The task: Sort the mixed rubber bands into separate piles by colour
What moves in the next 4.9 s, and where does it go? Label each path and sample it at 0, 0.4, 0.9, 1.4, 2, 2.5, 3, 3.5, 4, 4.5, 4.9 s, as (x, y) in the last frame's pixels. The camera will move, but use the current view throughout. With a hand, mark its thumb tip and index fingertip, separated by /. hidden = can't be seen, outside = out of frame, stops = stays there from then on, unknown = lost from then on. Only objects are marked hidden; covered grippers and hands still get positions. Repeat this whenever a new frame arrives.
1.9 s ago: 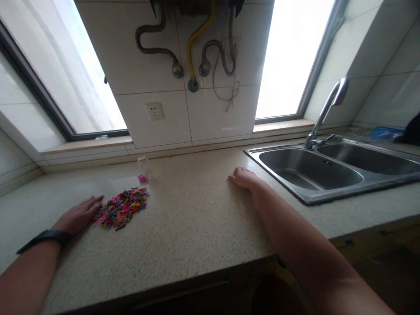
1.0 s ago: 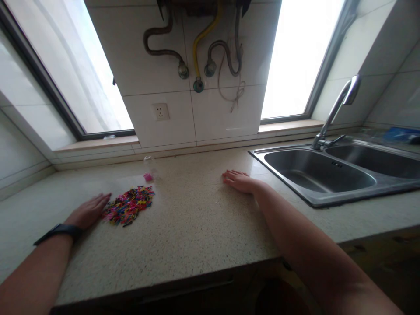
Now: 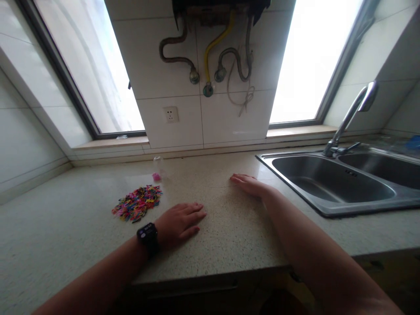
left hand: (198, 229)/(207, 214) (196, 225)/(207, 213) (195, 224)/(206, 213) (196, 224)/(206, 213) (196, 224)/(206, 212) (195, 224)/(206, 213) (196, 224)/(206, 212) (176, 202)/(182, 197) (153, 203)/(156, 198) (151, 194)/(152, 194) (148, 191)/(150, 192)
right hand: (233, 178)/(231, 177) (232, 181)/(229, 179) (231, 182)/(228, 181) (230, 176)/(234, 186) (229, 184)/(239, 190) (229, 185)/(237, 190) stops

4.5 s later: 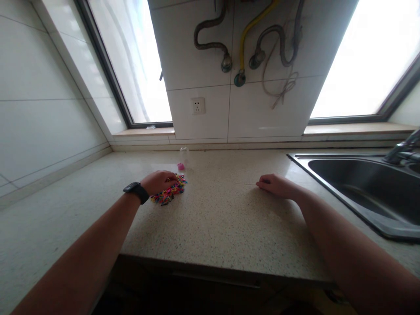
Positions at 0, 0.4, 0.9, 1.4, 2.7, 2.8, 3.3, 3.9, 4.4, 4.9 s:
white rubber band: hidden hidden hidden hidden hidden hidden hidden (219, 188) (227, 196) (227, 199)
orange-pink rubber band: hidden hidden hidden hidden hidden hidden hidden (216, 186) (224, 197) (223, 199)
yellow rubber band: hidden hidden hidden hidden hidden hidden hidden (215, 187) (222, 196) (222, 200)
left hand: (177, 183)/(178, 183) (175, 179)/(176, 181) (175, 179)/(176, 181) (175, 178)/(175, 179) (176, 176)/(174, 178) (176, 177)/(174, 178) (177, 177)/(176, 177) (218, 187)/(213, 188) (225, 197)/(222, 198) (226, 200)/(222, 200)
right hand: (257, 184)/(263, 189) (257, 184)/(262, 189) (257, 184)/(263, 189) (257, 184)/(262, 189) (257, 184)/(261, 189) (257, 184)/(262, 189) (257, 185)/(261, 189) (248, 184)/(251, 189) (231, 200)/(230, 200) (229, 202)/(229, 201)

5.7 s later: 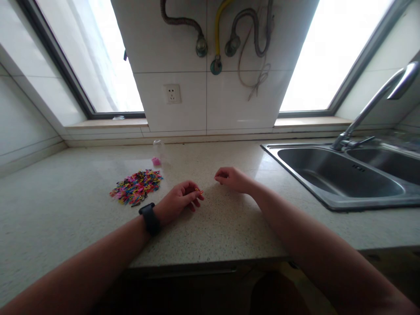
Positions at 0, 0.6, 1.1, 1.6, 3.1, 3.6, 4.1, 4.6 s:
white rubber band: (213, 181) (214, 182) (199, 181) (199, 180) hidden (199, 182) stops
orange-pink rubber band: (199, 191) (199, 191) (199, 190) (200, 189) (203, 191) (211, 178) (216, 175) (216, 180)
left hand: (202, 193)/(199, 193) (203, 193)/(199, 194) (202, 192)/(199, 192) (203, 192)/(200, 192) (203, 191)/(199, 193) (200, 190)/(198, 191) (198, 188)/(197, 190) (195, 185)/(194, 189)
right hand: (216, 179)/(216, 180) (218, 178)/(217, 179) (202, 180)/(201, 181) (203, 177)/(203, 178) (203, 193)/(204, 192) (214, 177)/(215, 177) (219, 173)/(218, 174) (217, 178)/(216, 179)

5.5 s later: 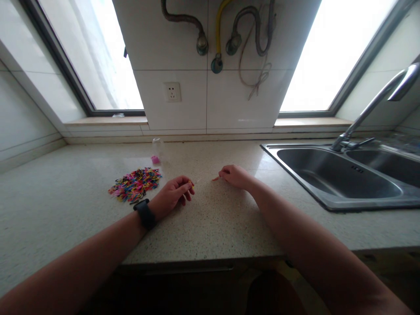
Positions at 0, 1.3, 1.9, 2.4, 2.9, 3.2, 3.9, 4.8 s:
yellow rubber band: (193, 187) (190, 193) (181, 198) stops
left hand: (193, 184)/(192, 188) (192, 194)/(190, 197) (184, 195)/(177, 202) (165, 172)/(162, 177) (145, 175)/(146, 171) (146, 176)/(147, 174) (141, 169)/(142, 168) (141, 165)/(141, 166)

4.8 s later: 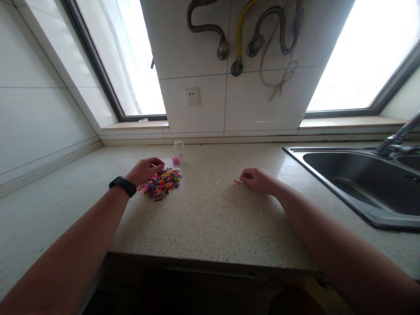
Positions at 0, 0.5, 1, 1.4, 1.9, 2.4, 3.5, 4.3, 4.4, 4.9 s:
blue rubber band: hidden hidden (205, 174) (219, 183) (221, 180) (230, 170) (226, 201) stops
black rubber band: hidden (172, 166) (203, 176) (217, 185) (214, 186) (204, 183) (206, 186) stops
pink and teal rubber bands: hidden (171, 162) (200, 172) (214, 183) (212, 182) (202, 180) (205, 183) (207, 184) (207, 183) (208, 180)
left hand: (165, 166)/(164, 167) (174, 162)/(174, 162) (202, 173)/(202, 173) (216, 183)/(215, 183) (213, 183)/(213, 181) (205, 181)/(204, 179) (207, 183)/(206, 182) (209, 184)/(208, 183) (209, 183)/(208, 182) (210, 180)/(208, 179)
right hand: (242, 179)/(242, 181) (241, 178)/(241, 180) (231, 176)/(230, 178) (222, 185)/(221, 183) (224, 183)/(225, 184) (234, 174)/(233, 176) (232, 200)/(229, 200) (223, 192)/(222, 191) (220, 191)/(221, 190) (209, 193)/(212, 189)

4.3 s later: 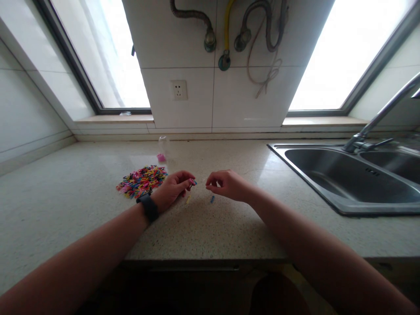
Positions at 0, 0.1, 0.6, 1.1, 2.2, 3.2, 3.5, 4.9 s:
black rubber band: (194, 184) (194, 183) (195, 182) (196, 182) (197, 184) (233, 188) (237, 195) hidden
pink and teal rubber bands: (193, 181) (193, 179) (193, 177) (193, 177) (195, 178) (194, 180) (195, 180) (201, 185)
right hand: (209, 188)/(208, 188) (206, 187)/(207, 187) (194, 190)/(198, 186) (201, 182)/(200, 181) (197, 190)/(199, 188) (235, 187)/(232, 187) (239, 194)/(234, 193) (203, 188)/(203, 186)

